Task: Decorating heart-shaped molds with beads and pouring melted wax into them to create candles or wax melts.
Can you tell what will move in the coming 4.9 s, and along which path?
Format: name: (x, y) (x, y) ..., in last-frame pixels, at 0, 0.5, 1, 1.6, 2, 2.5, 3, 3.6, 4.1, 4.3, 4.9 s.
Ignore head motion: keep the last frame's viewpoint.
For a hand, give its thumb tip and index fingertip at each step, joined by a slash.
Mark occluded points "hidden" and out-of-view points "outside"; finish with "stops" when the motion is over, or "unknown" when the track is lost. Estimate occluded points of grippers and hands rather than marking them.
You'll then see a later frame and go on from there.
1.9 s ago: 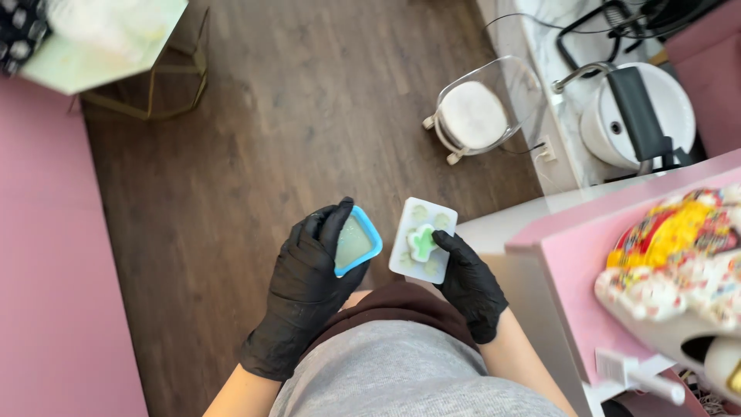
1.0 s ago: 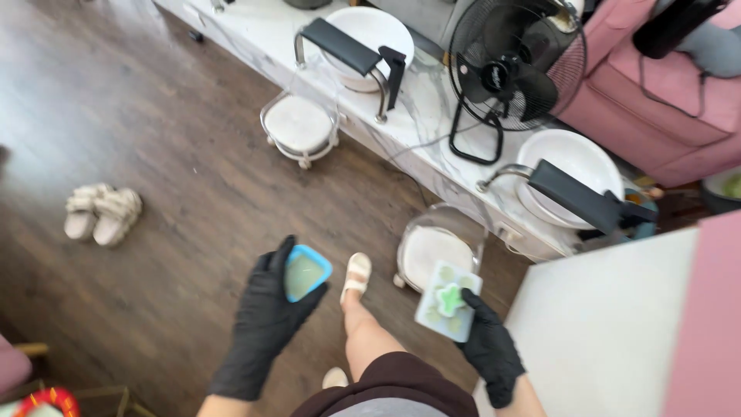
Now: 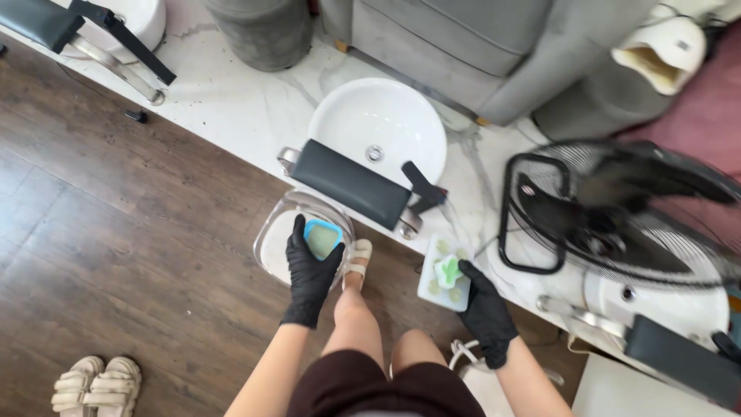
blue square wax mold: (323, 239) (314, 177) (349, 119) (349, 119) (349, 119) (349, 119) (349, 119) (349, 119) hidden hidden hidden
white rectangular multi-cavity silicone mold: (446, 273) (391, 197) (365, 181) (392, 153) (408, 147) (381, 159) (368, 175) (368, 175) hidden hidden hidden
small flower-shaped mold with light green wax: (448, 271) (381, 190) (351, 171) (352, 137) (365, 140) (349, 152) (341, 167) (260, 127) hidden hidden hidden
left hand: (341, 248)/(298, 216) (332, 183)/(297, 181) (356, 175)/(331, 172) (370, 163)/(350, 156) (377, 160)/(361, 157) (347, 169)/(340, 168) (353, 183)/(330, 170) (335, 215)/(337, 195) (353, 290)/(365, 279) (327, 339)/(345, 332) outside
right hand: (464, 267)/(450, 262) (397, 188)/(392, 187) (386, 174)/(386, 175) (407, 148)/(406, 155) (419, 146)/(422, 151) (397, 162)/(398, 161) (399, 183)/(398, 183) (391, 317)/(387, 317) (306, 396)/(306, 386) outside/(305, 411) outside

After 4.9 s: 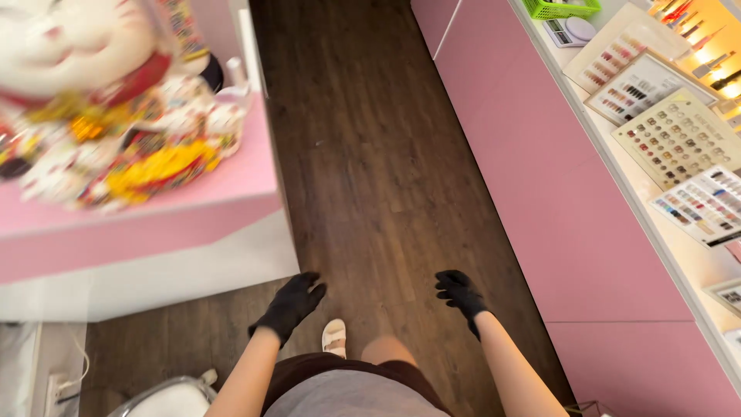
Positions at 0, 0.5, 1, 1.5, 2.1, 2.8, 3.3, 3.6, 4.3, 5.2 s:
round scalloped mold with dark green wax: hidden (202, 122) (202, 122) (202, 122) (202, 122) (270, 76) (275, 83) (276, 82) (272, 9) outside
left hand: (325, 284)/(317, 271) (403, 175)/(395, 167) outside outside (294, 47)/(272, 70) (288, 74)/(264, 95) (293, 98)/(266, 106) (287, 99)/(267, 105) (287, 11)/(259, 20) outside
right hand: (444, 276)/(436, 272) (511, 198)/(501, 199) (465, 41)/(459, 48) outside (285, 58)/(263, 64) (286, 71)/(250, 75) (287, 70)/(257, 77) (286, 68)/(257, 71) outside/(253, 5) outside

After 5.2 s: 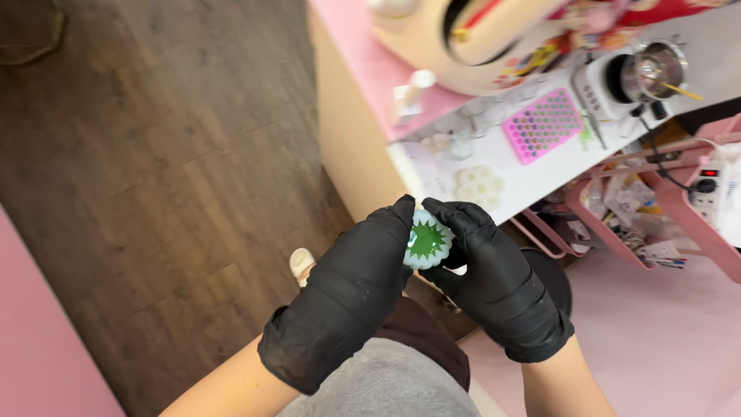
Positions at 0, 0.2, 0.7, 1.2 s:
round scalloped mold with dark green wax: (426, 240) (340, 256) (231, 229) (128, 126)
left hand: (405, 251)/(410, 222) (353, 257)/(358, 223) (292, 253)/(285, 202) (235, 208)/(224, 146)
right hand: (430, 273)/(426, 207) (381, 281)/(366, 210) (317, 255)/(291, 195) (259, 205)/(233, 142)

